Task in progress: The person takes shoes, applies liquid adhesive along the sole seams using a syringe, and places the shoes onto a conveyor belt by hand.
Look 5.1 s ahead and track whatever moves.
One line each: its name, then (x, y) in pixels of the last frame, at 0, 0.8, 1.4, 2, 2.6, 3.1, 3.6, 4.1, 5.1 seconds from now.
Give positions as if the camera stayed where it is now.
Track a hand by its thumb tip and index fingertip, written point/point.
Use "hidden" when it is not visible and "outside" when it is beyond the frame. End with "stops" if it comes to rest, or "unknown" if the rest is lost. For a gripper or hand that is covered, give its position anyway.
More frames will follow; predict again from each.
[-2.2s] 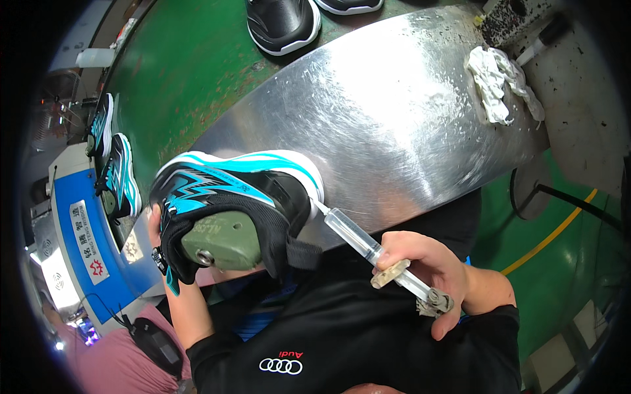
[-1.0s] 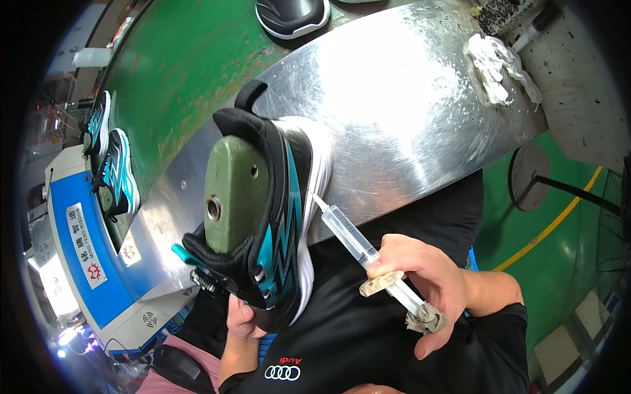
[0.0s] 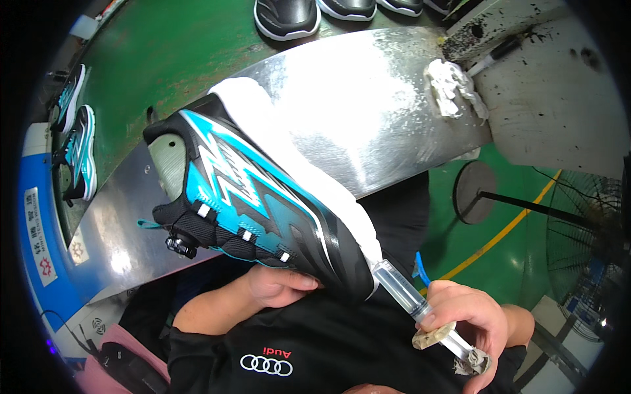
clear adhesive syringe: (424, 315) (461, 302) (428, 278) (421, 279) (473, 270) (375, 139) stops
black and turquoise sneaker: (261, 192) (320, 172) (306, 142) (305, 136) (284, 158) (194, 157) (243, 2) (248, 9) (248, 9)
black and turquoise sneaker: (79, 156) (79, 156) (79, 156) (79, 156) (79, 156) (79, 156) (79, 156) (79, 156) (121, 167)
left hand: (305, 284)/(328, 254) (362, 223)/(374, 204) (369, 202)/(395, 175) (373, 199)/(401, 175) (354, 246)/(382, 217) (192, 255)/(206, 200) (223, 42)/(225, 57) (75, 201)/(88, 201) (100, 227)/(119, 241)
right hand: outside/(422, 324) outside/(461, 325) (395, 336)/(411, 304) (389, 324)/(403, 298) (409, 325)/(466, 284) (351, 184)/(374, 121) (350, 182)/(377, 121) (350, 194)/(381, 123) (347, 188)/(377, 120)

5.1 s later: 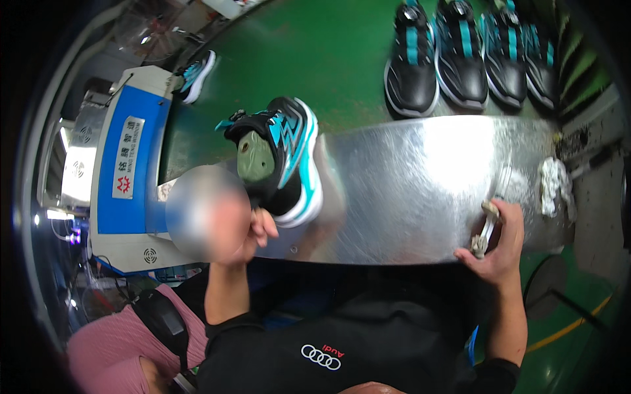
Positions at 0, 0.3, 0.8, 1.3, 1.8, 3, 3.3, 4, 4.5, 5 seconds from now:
clear adhesive syringe: (491, 215) (500, 216) (515, 242) (521, 247) (518, 267) (384, 311) (383, 305) (429, 290) (444, 261) (444, 262)
black and turquoise sneaker: (281, 160) (322, 175) (305, 173) (319, 179) (349, 185) (329, 237) (330, 233) (337, 218) (342, 199) (344, 196)
left hand: (242, 197)/(254, 216) (266, 211)/(278, 234) (279, 107)/(302, 117) (250, 101)/(280, 84) (271, 138)/(308, 106) (303, 254)/(292, 156) (299, 250)/(292, 151) (281, 210)/(294, 131) (271, 173)/(298, 115) (257, 158)/(298, 118)
right hand: (456, 248)/(494, 203) (460, 260)/(500, 207) (476, 290)/(521, 229) (484, 293)/(526, 233) (498, 344)/(526, 253) unknown

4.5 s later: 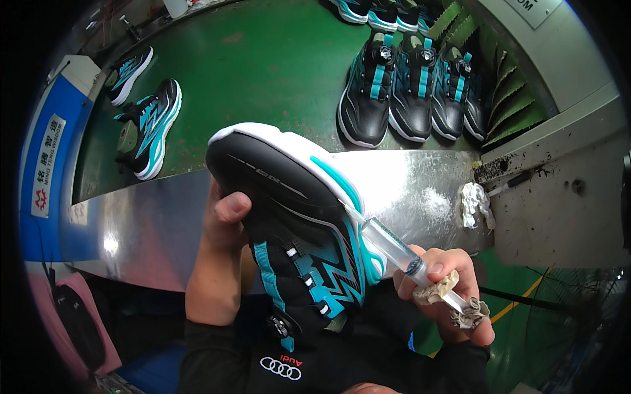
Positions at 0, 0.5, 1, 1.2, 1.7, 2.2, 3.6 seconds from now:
clear adhesive syringe: (419, 270) (411, 272) (410, 293) (409, 303) (410, 311) (406, 310) (383, 301)
black and turquoise sneaker: (299, 227) (296, 222) (291, 217) (293, 218) (291, 220) (281, 225) (267, 261)
left hand: (242, 200)/(262, 138) (217, 182)/(257, 141) (211, 161)/(241, 139) (207, 149)/(243, 135) (214, 141)/(248, 132) (223, 137)/(252, 128) (226, 330)/(230, 294)
right hand: (493, 346)/(427, 270) (480, 343)/(418, 271) (469, 354)/(412, 293) (466, 361)/(413, 304) (463, 364)/(415, 314) (454, 360)/(411, 311) (401, 365)/(383, 302)

